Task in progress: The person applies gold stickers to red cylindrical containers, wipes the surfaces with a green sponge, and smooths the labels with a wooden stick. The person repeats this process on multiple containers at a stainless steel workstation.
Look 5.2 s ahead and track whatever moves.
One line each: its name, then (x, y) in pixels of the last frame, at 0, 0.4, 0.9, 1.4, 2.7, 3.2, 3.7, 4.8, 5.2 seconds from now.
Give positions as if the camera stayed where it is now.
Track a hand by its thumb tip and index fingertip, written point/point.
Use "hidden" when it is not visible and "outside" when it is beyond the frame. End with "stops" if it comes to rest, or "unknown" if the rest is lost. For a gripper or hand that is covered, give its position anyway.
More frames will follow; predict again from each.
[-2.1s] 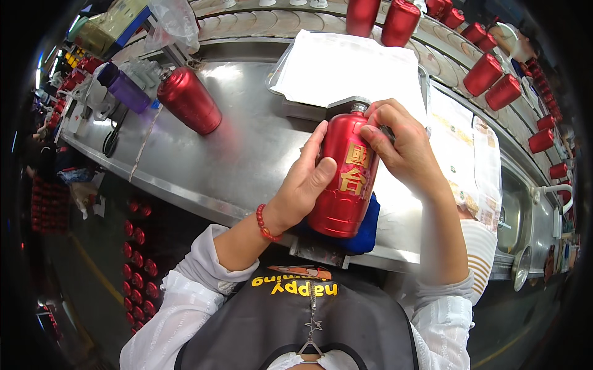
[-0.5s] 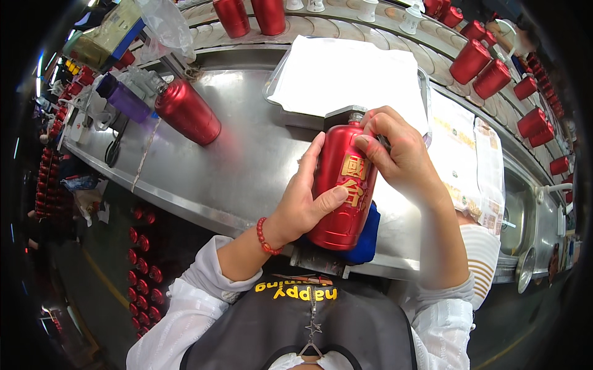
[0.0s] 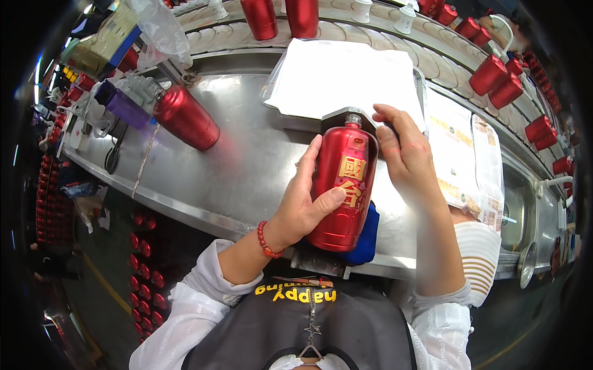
green scraper card: hidden hidden hidden hidden hidden hidden hidden (406, 164) (349, 174)
left hand: (342, 190)/(321, 141) (337, 166)/(323, 129) (345, 144)/(338, 125) (349, 135)/(344, 127) (335, 152)/(330, 130) (342, 186)/(325, 135) (355, 188)/(373, 151) (344, 202)/(355, 164) (318, 192)/(325, 153)
right hand: (379, 128)/(375, 111) (366, 179)/(383, 145) (361, 180)/(381, 146) (364, 179)/(382, 146) (378, 173)/(380, 150) (369, 196)/(384, 152) (360, 204)/(381, 153) (393, 172)/(407, 146) (356, 190)/(352, 176)

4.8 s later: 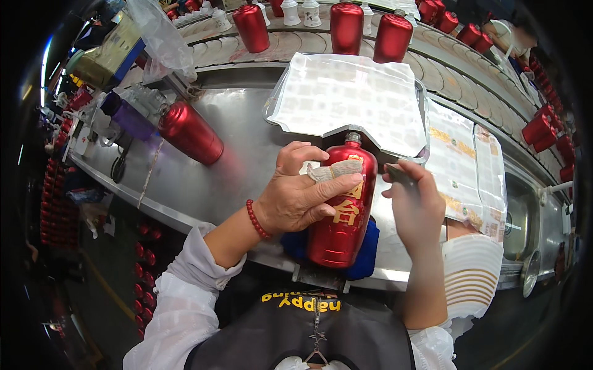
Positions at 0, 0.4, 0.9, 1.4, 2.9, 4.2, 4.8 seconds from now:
green scraper card: (400, 178) (340, 190) (399, 216) (350, 223) (442, 210) hidden hidden
gold dragon band sticker with green seal: hidden hidden hidden hidden hidden (436, 148) (343, 236)
left hand: (337, 216)/(349, 178) (313, 207)/(320, 168) (339, 253)/(361, 216) (336, 256)/(312, 194) (337, 222)/(358, 188) (378, 170)/(389, 103) (318, 229)/(310, 232)
right hand: (387, 186)/(401, 160) (349, 204)/(344, 191) (402, 199)/(400, 196) (344, 231)/(339, 214) (444, 215)/(437, 202) (448, 133)/(465, 130) (383, 245)/(390, 248)

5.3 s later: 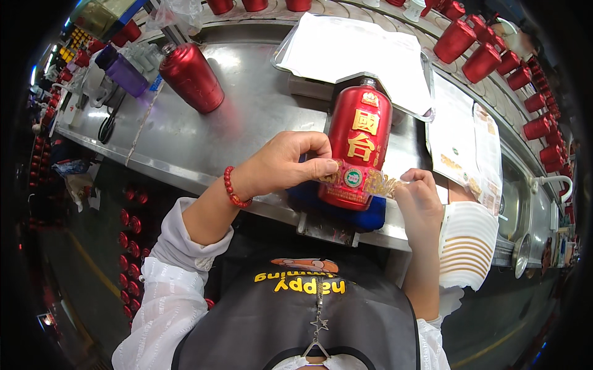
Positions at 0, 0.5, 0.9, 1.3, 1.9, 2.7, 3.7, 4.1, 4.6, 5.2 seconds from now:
left hand: (336, 168)/(321, 171) (337, 172)/(321, 171) (336, 173)/(321, 171) (335, 168)/(320, 146) (345, 172)/(324, 134) (348, 165)/(326, 133) (337, 189)/(323, 132) (336, 187)/(323, 132) (337, 188)/(323, 131) (335, 209)/(317, 136)
right hand: (396, 188)/(399, 196) (392, 186)/(397, 195) (390, 186)/(394, 194) (391, 178)/(399, 174) (365, 181)/(387, 170) (366, 173)/(388, 163) (362, 193)/(387, 160) (360, 195)/(387, 161) (359, 196)/(386, 160) (395, 185)/(410, 160)

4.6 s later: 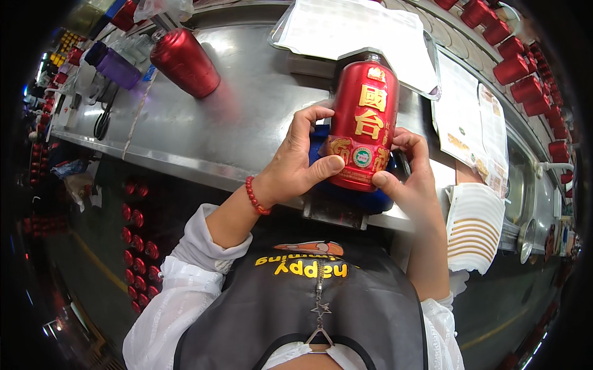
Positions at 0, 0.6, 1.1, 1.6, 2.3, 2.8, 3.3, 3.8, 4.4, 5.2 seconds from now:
green scraper card: (399, 166) (409, 165) (391, 174) (390, 175) (392, 183) (401, 179) hidden hidden hidden (395, 174)
gold dragon band sticker with green seal: (361, 156) (359, 155) (358, 153) (361, 152) (362, 152) (374, 149) (369, 145) (362, 150) (352, 155) (351, 155)
left hand: (344, 170)/(327, 110) (342, 191)/(321, 115) (335, 176)/(335, 138) (348, 186)/(332, 138) (356, 188)/(336, 136) (374, 177)/(363, 118) (370, 175)/(344, 112) (370, 182)/(349, 112) (354, 194)/(329, 118) (350, 189)/(334, 124)
right hand: (368, 178)/(394, 140) (406, 167)/(420, 140) (400, 160)/(400, 151) (401, 163)/(402, 151) (402, 162)/(398, 150) (416, 165)/(418, 143) (393, 169)/(385, 146) (400, 176)/(397, 148) (385, 182)/(375, 153) (400, 161)/(399, 148)

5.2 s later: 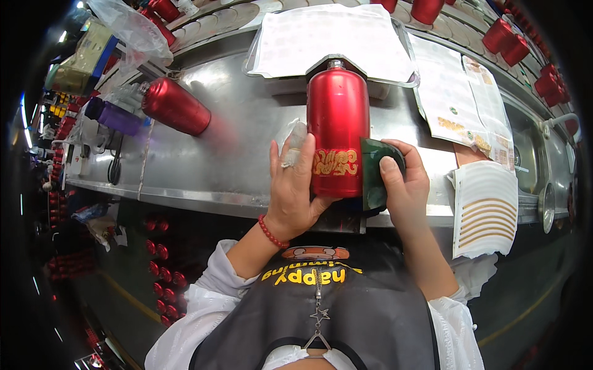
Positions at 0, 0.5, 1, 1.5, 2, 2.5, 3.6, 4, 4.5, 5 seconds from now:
green scraper card: (378, 172) (377, 171) (386, 182) (386, 186) (381, 188) (384, 186) (333, 200) (379, 145) (396, 172) (391, 171)
gold dragon band sticker with green seal: (335, 163) (334, 163) (342, 162) (344, 162) (348, 163) (348, 164) (340, 160) (339, 160) (344, 162) hidden
left hand: (342, 195)/(311, 137) (340, 190)/(356, 156) (340, 197)/(343, 149) (346, 204)/(343, 159) (348, 206)/(339, 159) (344, 201)/(341, 156) (345, 194)/(304, 127) (341, 189)/(305, 124) (353, 188)/(304, 110) (357, 197)/(369, 164)
right hand: (384, 157)/(382, 145) (382, 158)/(381, 146) (389, 168)/(386, 155) (386, 173)/(382, 159) (383, 174)/(380, 160) (387, 175)/(383, 160) (357, 218)/(340, 206) (378, 160)/(375, 137) (392, 164)/(395, 157) (389, 155)/(390, 151)

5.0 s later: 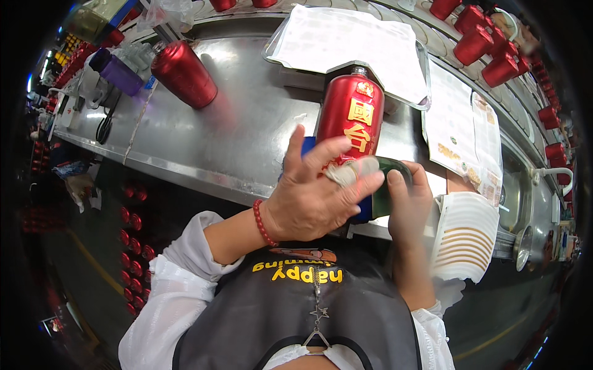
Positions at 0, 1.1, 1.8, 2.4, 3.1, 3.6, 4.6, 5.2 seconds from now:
green scraper card: (388, 185) (364, 177) (352, 168) hidden hidden hidden hidden hidden
thin gold strip sticker: hidden hidden hidden (450, 266) (454, 272) (462, 269) (329, 200) (329, 191)
left hand: (354, 203)/(374, 175) (338, 194)/(325, 126) (347, 196)/(318, 124) (328, 190)/(314, 134) (384, 258)/(395, 252) (343, 228)/(335, 189) (320, 192)/(313, 189) (322, 188)/(311, 184)
right hand: (391, 170)/(391, 166) (371, 158)/(374, 144) (355, 151)/(357, 134) (474, 231)/(467, 215) (450, 269)/(453, 262) (451, 268)/(453, 270) (350, 195)/(366, 196) (355, 194)/(370, 194)

